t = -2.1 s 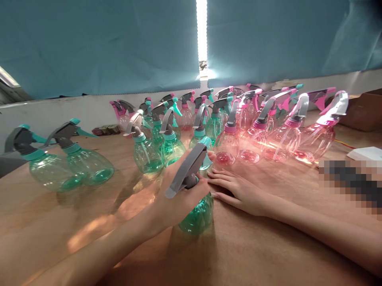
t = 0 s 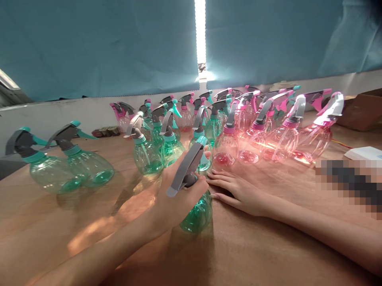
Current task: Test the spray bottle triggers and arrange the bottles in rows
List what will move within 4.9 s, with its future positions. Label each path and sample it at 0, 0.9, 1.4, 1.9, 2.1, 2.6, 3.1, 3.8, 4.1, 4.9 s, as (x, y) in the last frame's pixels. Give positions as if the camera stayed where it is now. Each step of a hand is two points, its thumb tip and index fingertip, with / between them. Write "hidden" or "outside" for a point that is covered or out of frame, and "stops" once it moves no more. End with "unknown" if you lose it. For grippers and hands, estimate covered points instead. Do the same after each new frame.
left hand: (202, 179)/(207, 163) (203, 178)/(208, 161) (202, 180)/(208, 167) (201, 181)/(205, 176) (203, 180)/(208, 166) (204, 178)/(209, 168) (203, 179)/(209, 165) (204, 179)/(210, 166) (202, 180)/(202, 178) (203, 174)/(207, 157)

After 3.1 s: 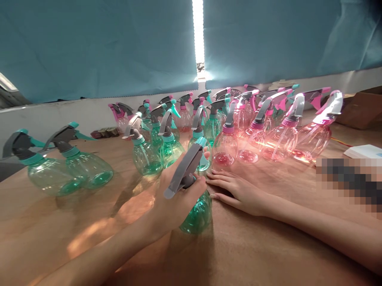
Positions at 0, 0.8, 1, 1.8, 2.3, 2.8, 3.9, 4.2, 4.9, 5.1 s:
green spray bottle with gray trigger head: (193, 191) (193, 193) (191, 194) (191, 191) (185, 195) (116, 210) (113, 165) (114, 164) (114, 160) (114, 160)
left hand: (202, 179)/(208, 165) (203, 180)/(209, 166) (201, 181)/(200, 178) (202, 175)/(206, 158) (195, 180)/(201, 154) (119, 189)/(118, 162) (79, 203)/(83, 195) (78, 204)/(85, 196) (84, 206)/(91, 198) (86, 205)/(92, 198)

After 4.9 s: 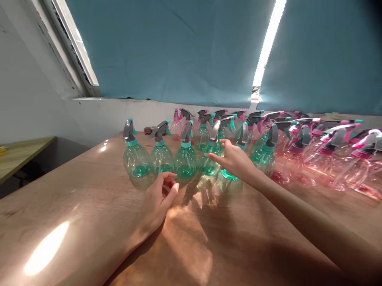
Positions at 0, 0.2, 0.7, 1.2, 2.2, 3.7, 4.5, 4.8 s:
green spray bottle with gray trigger head: (212, 151) (210, 151) (216, 162) (246, 196) (312, 202) (314, 200) (316, 200) (319, 199)
left hand: (177, 183)/(176, 178) (177, 183)/(176, 179) (194, 181)/(190, 176) (258, 186)/(240, 167) (322, 191)/(323, 173) (327, 186)/(323, 187) (329, 183)/(327, 180) (328, 184)/(322, 186)
right hand: (208, 154)/(218, 142) (206, 153)/(215, 143) (208, 165)/(219, 163) (239, 205)/(245, 190) (294, 214)/(275, 196) (293, 213)/(274, 192) stops

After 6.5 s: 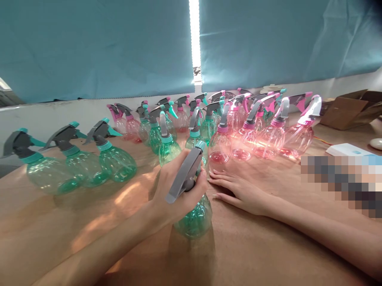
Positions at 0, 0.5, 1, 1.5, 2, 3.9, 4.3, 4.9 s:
green spray bottle with gray trigger head: (192, 195) (193, 193) (194, 194) (200, 195) (199, 195) (197, 192) stops
left hand: (203, 172)/(201, 174) (208, 179)/(205, 158) (208, 184)/(206, 155) (215, 186)/(220, 166) (214, 185)/(217, 160) (211, 180)/(208, 150) (211, 179)/(209, 156) (208, 180)/(207, 150)

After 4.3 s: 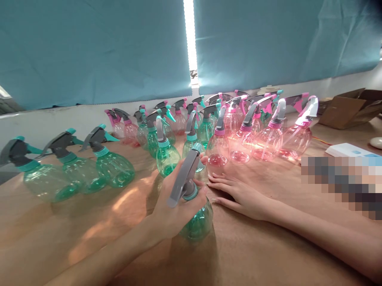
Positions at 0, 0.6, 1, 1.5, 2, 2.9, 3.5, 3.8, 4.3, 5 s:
left hand: (207, 185)/(205, 161) (204, 186)/(203, 155) (207, 186)/(205, 152) (204, 184)/(200, 153) (205, 182)/(204, 155) unknown

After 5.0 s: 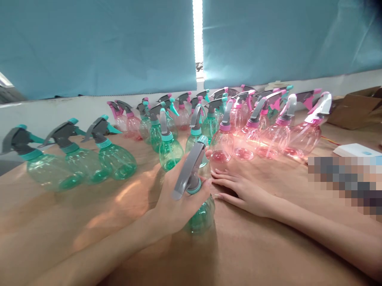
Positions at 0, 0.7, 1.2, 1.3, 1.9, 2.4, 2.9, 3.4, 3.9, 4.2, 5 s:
green spray bottle with gray trigger head: (196, 191) (196, 191) (194, 193) (194, 194) (195, 188) (192, 196) (150, 206) (132, 183) (133, 163) (139, 158) (130, 154)
left hand: (208, 178)/(210, 156) (207, 179)/(210, 160) (203, 179)/(205, 168) (203, 178)/(205, 169) (204, 176)/(204, 150) (202, 177)/(197, 142) (162, 186)/(154, 152) (106, 185)/(97, 159) (115, 200)/(119, 189) (116, 200)/(120, 192) (118, 201)/(122, 193)

